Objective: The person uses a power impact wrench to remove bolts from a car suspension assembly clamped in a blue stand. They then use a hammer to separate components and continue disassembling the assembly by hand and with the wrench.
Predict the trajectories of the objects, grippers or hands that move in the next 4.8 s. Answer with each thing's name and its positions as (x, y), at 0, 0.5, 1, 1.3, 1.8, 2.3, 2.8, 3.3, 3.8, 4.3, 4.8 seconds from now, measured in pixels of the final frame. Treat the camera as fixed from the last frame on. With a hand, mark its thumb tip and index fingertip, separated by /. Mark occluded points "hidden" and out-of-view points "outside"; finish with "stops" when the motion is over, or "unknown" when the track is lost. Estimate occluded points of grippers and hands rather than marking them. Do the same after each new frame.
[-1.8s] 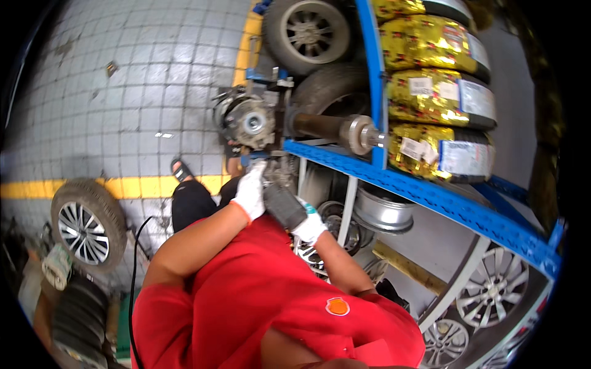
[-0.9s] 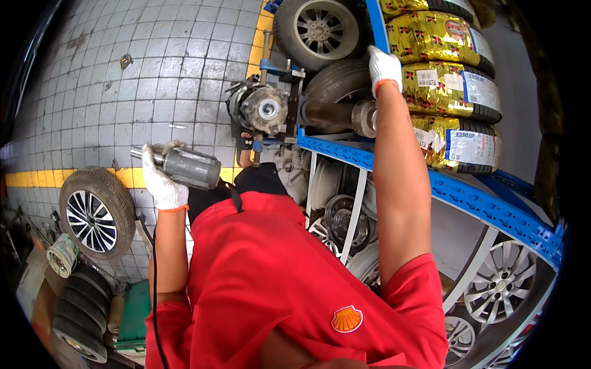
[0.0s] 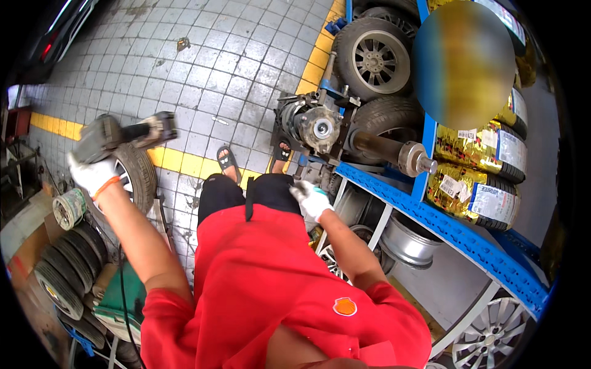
grey cordless impact wrench: (103, 138) (130, 145) (223, 175) (225, 174) (231, 172) (239, 181) (334, 205) (333, 181) (338, 172) (335, 173) (337, 178)
long chrome socket: (221, 121) (221, 121) (221, 121) (221, 121) (211, 126) (218, 136) hidden hidden hidden hidden hidden
short chrome socket: (122, 132) (99, 133) (116, 124) (125, 120) (140, 113) stops
left hand: (70, 147)/(80, 132) (111, 126)/(119, 125) (199, 137)/(199, 137) (204, 129)/(205, 122) (214, 133)/(215, 136) (230, 147)/(238, 156) (331, 176)/(334, 181) (322, 160)/(331, 163) (304, 179)/(298, 173) stops
right hand: (292, 191)/(297, 188) (212, 152)/(215, 141) (222, 174)/(216, 169) (229, 170)/(222, 166) (231, 168)/(224, 164) (233, 189)/(229, 175) (315, 217)/(323, 204) (328, 198)/(330, 191) (319, 189)/(321, 186) (316, 190)/(316, 188) (315, 193)/(315, 194)

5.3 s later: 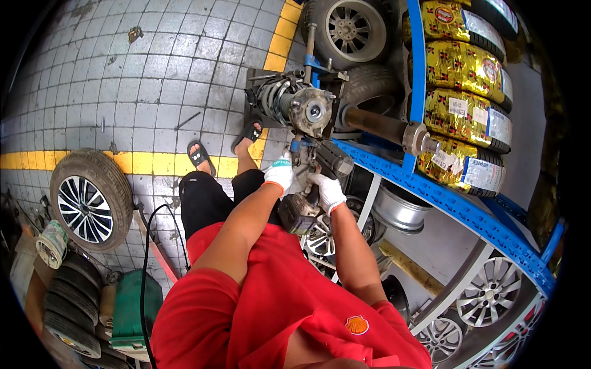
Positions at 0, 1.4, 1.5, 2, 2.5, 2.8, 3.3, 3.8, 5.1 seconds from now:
grey cordless impact wrench: (332, 160) (340, 155) (341, 155) (341, 156) (344, 156) (343, 156) (339, 162) (374, 177) (358, 85)
long chrome socket: hidden hidden hidden hidden hidden hidden (325, 142) (359, 126) hidden
left hand: (295, 167)/(286, 155) (294, 163)/(291, 154) (295, 163)/(293, 156) (296, 159)/(292, 159) (296, 163)/(292, 157) (296, 162)/(291, 161) (323, 141)/(330, 148) (369, 139)/(370, 144) (329, 74)/(336, 79)
right hand: (309, 176)/(309, 178) (318, 173)/(318, 175) (318, 173)/(318, 175) (318, 174)/(318, 177) (320, 172)/(317, 175) (320, 167)/(316, 171) (315, 173)/(312, 175) (343, 184)/(347, 173) (340, 107)/(340, 109)

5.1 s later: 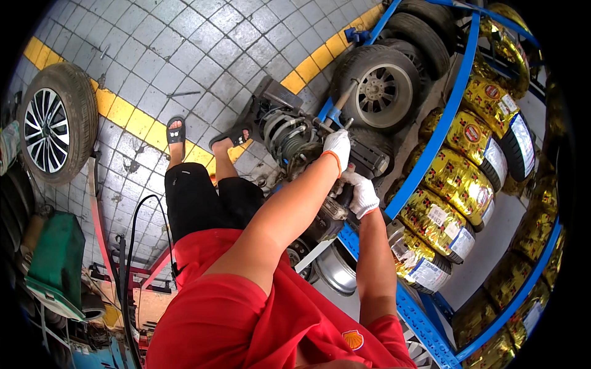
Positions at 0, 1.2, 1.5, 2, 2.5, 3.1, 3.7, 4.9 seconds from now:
grey cordless impact wrench: (367, 159) (369, 157) (384, 182) (324, 249) (317, 222) (324, 217) (321, 222) (213, 217)
left hand: (344, 131)/(347, 138) (346, 130)/(352, 139) (367, 143)/(366, 155) (324, 217)/(322, 227) (309, 192)/(316, 199) (310, 187)/(317, 193) (309, 192)/(315, 199) (195, 185)/(204, 190)
right hand: (342, 174)/(341, 175) (347, 173)/(342, 175) (355, 195)/(352, 192) (302, 261)/(307, 251) (296, 236)/(299, 232) (307, 236)/(311, 223) (297, 237)/(298, 231) (212, 221)/(208, 209)

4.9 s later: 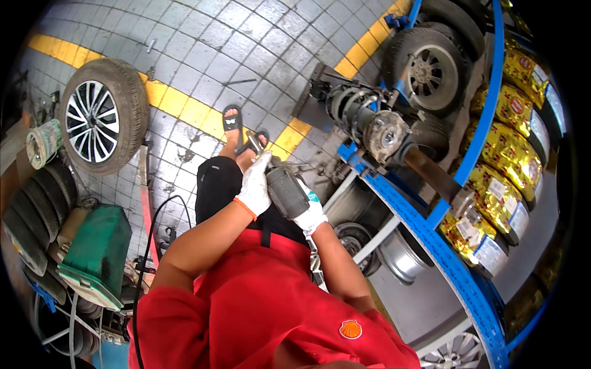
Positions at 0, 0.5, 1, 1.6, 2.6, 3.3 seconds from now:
grey cordless impact wrench: (285, 190) (245, 143) (218, 152) (216, 91) (187, 75) (166, 79)
long chrome socket: (254, 142) (222, 118) (195, 91) (165, 62) (188, 34) hidden
short chrome socket: (151, 46) (151, 46) (151, 46) (151, 46) (171, 42) hidden
left hand: (268, 154)/(277, 159) (231, 120)/(234, 123) (203, 131)/(207, 133) (169, 67)/(168, 72) (178, 55)/(179, 49) unknown
right hand: (283, 195)/(278, 184) (235, 158)/(243, 145) (219, 157)/(215, 154) (206, 105)/(205, 91) (177, 83)/(181, 74) (130, 131)/(151, 70)

